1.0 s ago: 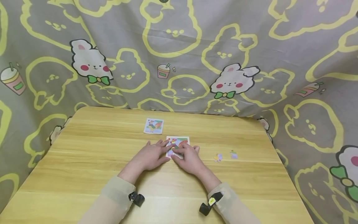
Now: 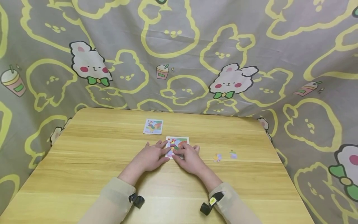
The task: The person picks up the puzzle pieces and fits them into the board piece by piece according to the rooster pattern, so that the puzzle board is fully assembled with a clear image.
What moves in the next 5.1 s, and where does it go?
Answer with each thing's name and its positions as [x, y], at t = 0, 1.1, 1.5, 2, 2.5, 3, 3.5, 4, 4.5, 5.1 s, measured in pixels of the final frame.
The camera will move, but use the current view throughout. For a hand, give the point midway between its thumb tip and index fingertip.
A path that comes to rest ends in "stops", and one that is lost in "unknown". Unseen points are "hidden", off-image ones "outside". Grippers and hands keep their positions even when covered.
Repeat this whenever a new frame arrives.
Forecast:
yellow and lavender puzzle piece: [218, 157] [218, 157] [218, 157] [218, 157] [218, 157] [217, 157] [217, 157] [209, 157] [199, 155] [187, 154]
right hand: [172, 155] [188, 154] [203, 153] [214, 156] [218, 158] [218, 159] [215, 159] [208, 159] [198, 157] [185, 157]

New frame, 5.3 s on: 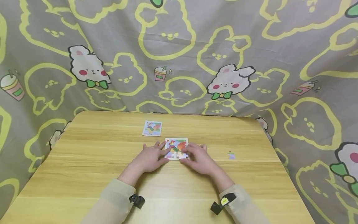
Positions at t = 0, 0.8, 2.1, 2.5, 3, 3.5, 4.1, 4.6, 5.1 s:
right hand: [181, 158] [176, 156] [179, 156] [180, 156] [212, 154] [234, 154] [237, 158] [234, 159] [232, 159]

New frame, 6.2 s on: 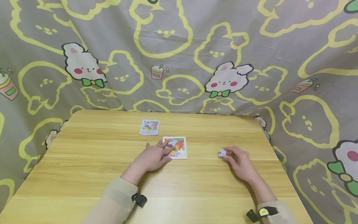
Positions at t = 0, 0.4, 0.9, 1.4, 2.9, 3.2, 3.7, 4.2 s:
green and lavender puzzle piece: [222, 153] [209, 152] [193, 153] [184, 152] [182, 153] [182, 153] [181, 153] hidden
right hand: [225, 154] [212, 153] [195, 154] [186, 154] [182, 154] stops

